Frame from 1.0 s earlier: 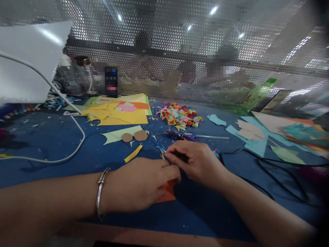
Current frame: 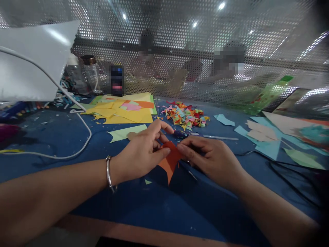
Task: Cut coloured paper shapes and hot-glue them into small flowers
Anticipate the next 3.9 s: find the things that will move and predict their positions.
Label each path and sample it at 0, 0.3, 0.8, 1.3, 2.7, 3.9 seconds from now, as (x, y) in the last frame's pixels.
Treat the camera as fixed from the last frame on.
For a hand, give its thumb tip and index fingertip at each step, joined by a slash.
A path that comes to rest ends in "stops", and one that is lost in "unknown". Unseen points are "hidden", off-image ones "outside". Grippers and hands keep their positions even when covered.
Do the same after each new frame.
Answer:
orange paper piece: (170, 160) (170, 147) (177, 138) (172, 143) (168, 149) (165, 134)
brown cardboard circle: (146, 134) (146, 135) (146, 135) (160, 125) (171, 142) (164, 135)
left hand: (168, 150)/(171, 135) (162, 131)/(164, 120) (145, 133)/(143, 129) (158, 125)/(154, 122) (172, 144)/(168, 139) (168, 138)/(165, 136)
right hand: (176, 146)/(178, 156) (181, 142)/(181, 150) (189, 134)/(188, 139) (182, 138)/(182, 143) (177, 147)/(173, 135) (185, 140)/(184, 137)

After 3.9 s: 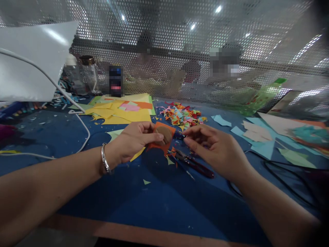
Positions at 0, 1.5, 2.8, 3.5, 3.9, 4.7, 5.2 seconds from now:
orange paper piece: (163, 134) (172, 138) (171, 142) (171, 140) (170, 144) stops
brown cardboard circle: (163, 136) (172, 135) (171, 136) (169, 136) (171, 138) stops
dark red-handled scissors: (195, 165) (190, 151) (191, 143) (189, 137) stops
left hand: (167, 139)/(164, 136) (175, 136)/(171, 131) (177, 137)/(172, 130) (174, 137)/(172, 129) (176, 138)/(175, 132) (175, 141)/(175, 136) (175, 141)/(174, 137)
right hand: (184, 141)/(182, 137) (181, 141)/(180, 145) (184, 134)/(184, 145) (184, 134)/(186, 145) (185, 135)/(185, 144) (186, 138)/(183, 148) (185, 137)/(184, 148)

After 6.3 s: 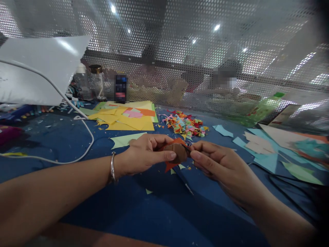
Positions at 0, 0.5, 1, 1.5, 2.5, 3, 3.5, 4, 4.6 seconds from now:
orange paper piece: (173, 152) (170, 152) (169, 150) (167, 148) (173, 146) (166, 138) (169, 143) stops
brown cardboard circle: (176, 153) (174, 154) (173, 155) (170, 152) (174, 150) (169, 141) (176, 150) (176, 152) (176, 154)
dark red-handled scissors: (191, 151) (190, 151) (189, 154) (188, 155) (202, 152) (191, 148) (190, 152) (189, 154) (189, 154)
left hand: (182, 157)/(180, 151) (180, 158)/(175, 145) (177, 159)/(174, 139) (174, 157)/(172, 136) (185, 151)/(182, 147) (178, 143)/(177, 139) (182, 151)/(180, 147) (183, 155)/(181, 151) (184, 158)/(180, 152)
right hand: (189, 152)/(189, 160) (188, 152)/(188, 159) (187, 153)/(188, 162) (187, 154)/(188, 162) (186, 152)/(186, 154) (189, 147)/(184, 163) (189, 148)/(186, 166) (190, 150)/(191, 170) (190, 151)/(193, 171)

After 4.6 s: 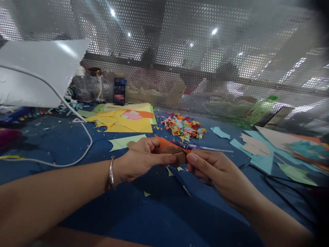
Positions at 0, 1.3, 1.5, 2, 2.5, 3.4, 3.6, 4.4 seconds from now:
orange paper piece: (166, 145) (169, 147) (168, 148) (169, 150) (170, 149) (170, 155) (174, 150) (165, 136)
brown cardboard circle: (174, 156) (174, 159) (173, 159) (173, 163) (172, 162) (170, 162) (174, 156) (165, 144)
dark red-handled scissors: (187, 156) (186, 157) (185, 158) (184, 161) (183, 160) (191, 161) (196, 157) (186, 150)
left hand: (181, 160)/(177, 154) (181, 163)/(179, 157) (180, 164)/(178, 159) (181, 169)/(180, 166) (181, 168)/(175, 159) (178, 173)/(173, 159) (184, 165)/(179, 156) (172, 144)/(172, 142)
right hand: (187, 153)/(190, 173) (184, 157)/(191, 176) (184, 158)/(193, 176) (183, 160)/(189, 178) (182, 157)/(194, 175) (174, 164)/(177, 166) (177, 160)/(180, 160) (184, 149)/(177, 165)

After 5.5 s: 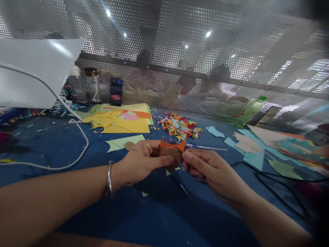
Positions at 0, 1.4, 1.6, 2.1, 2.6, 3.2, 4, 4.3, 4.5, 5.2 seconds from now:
orange paper piece: (172, 147) (173, 146) (172, 146) (173, 145) (175, 147) (176, 146) (178, 149) (178, 150) (179, 151) (180, 153)
left hand: (181, 161)/(180, 156) (178, 161)/(174, 163) (178, 161)/(173, 163) (177, 163)/(175, 162) (177, 164)/(175, 163) (178, 163)/(175, 157) (176, 163)/(174, 162) (177, 164)/(176, 162) (175, 165)/(176, 163) (174, 168)/(171, 169)
right hand: (182, 151)/(187, 171) (181, 154)/(188, 172) (181, 154)/(188, 173) (181, 154)/(189, 173) (181, 155)/(187, 173) (182, 153)/(190, 171) (181, 155)/(192, 173) (181, 156)/(191, 174) (181, 156)/(191, 174) (179, 158)/(188, 175)

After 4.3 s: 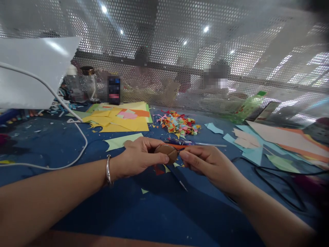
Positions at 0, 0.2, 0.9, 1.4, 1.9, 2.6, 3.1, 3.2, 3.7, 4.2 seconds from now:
orange paper piece: (176, 147) (176, 148) (178, 149) (178, 150) (176, 151) (175, 152) (174, 152) (174, 152) (173, 153) (169, 152)
brown cardboard circle: (166, 154) (166, 154) (166, 156) (166, 157) (164, 159) (164, 161) (164, 163) (164, 163) (163, 164) (162, 159)
dark red-handled scissors: (180, 153) (180, 154) (178, 156) (178, 156) (176, 158) (175, 160) (174, 161) (174, 161) (173, 161) (179, 152)
left hand: (174, 161)/(174, 158) (173, 162)/(174, 160) (172, 165)/(169, 166) (170, 165)/(166, 166) (164, 165)/(167, 166) (164, 169)/(166, 170) (164, 169)/(164, 172) (163, 170)/(164, 172) (162, 171)/(163, 172) (166, 169)/(164, 161)
right hand: (179, 152)/(189, 170) (179, 153)/(189, 171) (177, 155)/(186, 171) (176, 155)/(188, 172) (175, 157)/(189, 172) (174, 158)/(183, 174) (173, 159)/(183, 175) (173, 159)/(182, 174) (172, 160)/(183, 175) (175, 153)/(186, 168)

